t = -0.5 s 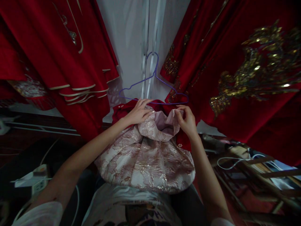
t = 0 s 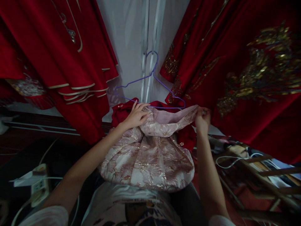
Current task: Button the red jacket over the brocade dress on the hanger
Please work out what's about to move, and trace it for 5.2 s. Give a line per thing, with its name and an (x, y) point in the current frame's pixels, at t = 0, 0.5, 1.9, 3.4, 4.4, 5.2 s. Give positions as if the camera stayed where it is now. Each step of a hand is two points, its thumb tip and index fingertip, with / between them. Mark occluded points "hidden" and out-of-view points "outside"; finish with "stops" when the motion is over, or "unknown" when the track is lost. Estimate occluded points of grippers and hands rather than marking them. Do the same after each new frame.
red jacket: (121, 113) (121, 113) (121, 113) (122, 113) (148, 98) (155, 96)
left hand: (148, 116)/(149, 118) (148, 117)/(148, 118) (114, 100)/(115, 103) (117, 87)/(118, 87) (143, 94)/(142, 93) (144, 95)/(142, 95)
right hand: (200, 108)/(201, 110) (200, 109)/(201, 110) (179, 90)/(179, 89) (178, 91)/(178, 90) (168, 84)/(168, 92) (190, 89)/(191, 86)

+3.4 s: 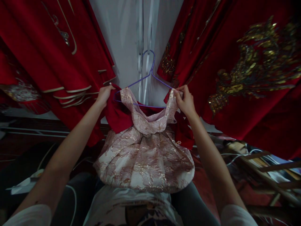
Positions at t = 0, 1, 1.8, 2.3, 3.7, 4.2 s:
red jacket: (120, 115) (145, 99) (152, 97) (151, 98) (151, 97) (149, 109)
pink brocade dress: (147, 148) (148, 149) (145, 163) stops
left hand: (114, 88)/(115, 88) (141, 94)/(139, 94) (141, 96)/(140, 96) (141, 96)/(140, 96) (142, 98)/(141, 98) (140, 98)/(140, 98)
right hand: (175, 91)/(175, 89) (165, 83)/(165, 92) (188, 88)/(188, 85) (191, 101)/(192, 99) (180, 95)/(180, 93) (145, 104)/(146, 101)

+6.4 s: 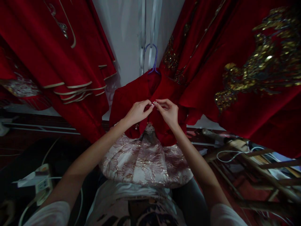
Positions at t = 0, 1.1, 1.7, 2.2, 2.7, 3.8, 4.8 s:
left hand: (153, 107)/(152, 107) (153, 109)/(153, 111) (155, 108)/(155, 110) (149, 105)/(154, 109) (142, 111)/(151, 116) (137, 113)/(133, 110) (135, 114)/(135, 111)
right hand: (156, 104)/(156, 101) (155, 107)/(156, 101) (156, 106)/(154, 100) (156, 118)/(158, 102) (162, 115)/(160, 114) (146, 119)/(146, 116) (138, 114)/(136, 112)

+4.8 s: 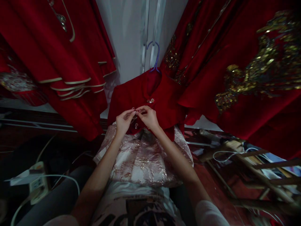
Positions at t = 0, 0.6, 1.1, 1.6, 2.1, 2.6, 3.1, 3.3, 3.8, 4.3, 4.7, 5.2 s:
left hand: (135, 113)/(135, 110) (135, 113)/(135, 112) (136, 122)/(135, 119) (136, 130)/(137, 127) (136, 132)/(137, 131) stops
right hand: (138, 112)/(136, 111) (139, 111)/(136, 110) (144, 124)/(143, 121) (147, 136)/(148, 131) (146, 138)/(146, 133) (141, 130)/(143, 129) stops

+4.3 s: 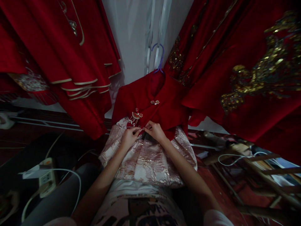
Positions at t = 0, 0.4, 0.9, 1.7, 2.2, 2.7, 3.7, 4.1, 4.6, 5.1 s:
red jacket: (150, 105) (150, 105) (150, 105) (152, 105) (151, 105) (151, 105) (154, 106) (154, 106) (155, 107) (157, 108)
left hand: (141, 130)/(141, 129) (141, 131)/(141, 130) (140, 131)/(141, 129) (142, 131)/(141, 128) (142, 131)/(141, 130) (144, 130)/(141, 125) (141, 112)/(142, 110) (143, 112)/(142, 111) (153, 109)/(153, 106) (158, 105)/(159, 103)
right hand: (144, 129)/(145, 128) (145, 129)/(145, 128) (144, 129)/(145, 129) (150, 129)/(150, 128) (146, 132)/(146, 128) (146, 132)/(148, 130) (154, 133)/(155, 131) (153, 134)/(154, 131) (157, 139)/(158, 136) (158, 139)/(158, 136)

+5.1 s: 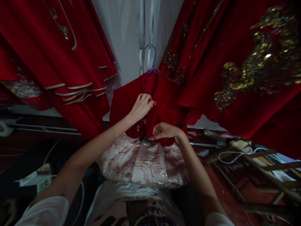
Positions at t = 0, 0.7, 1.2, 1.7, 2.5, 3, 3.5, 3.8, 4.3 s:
red jacket: (150, 109) (150, 110) (150, 109) (151, 88) (150, 95) (122, 116) stops
pink brocade dress: (146, 161) (146, 161) (146, 161) (146, 161) (146, 161) (148, 145) (148, 148) (148, 147) (149, 146)
left hand: (153, 106)/(154, 103) (154, 104)/(153, 103) (151, 103)/(148, 103) unknown
right hand: (153, 139)/(154, 137) (153, 131)/(153, 131) (151, 95)/(151, 91) (170, 89)/(175, 89) (184, 84)/(185, 95) (186, 87)/(185, 87) (181, 110)/(179, 110) (171, 103)/(169, 101) (199, 99)/(197, 98)

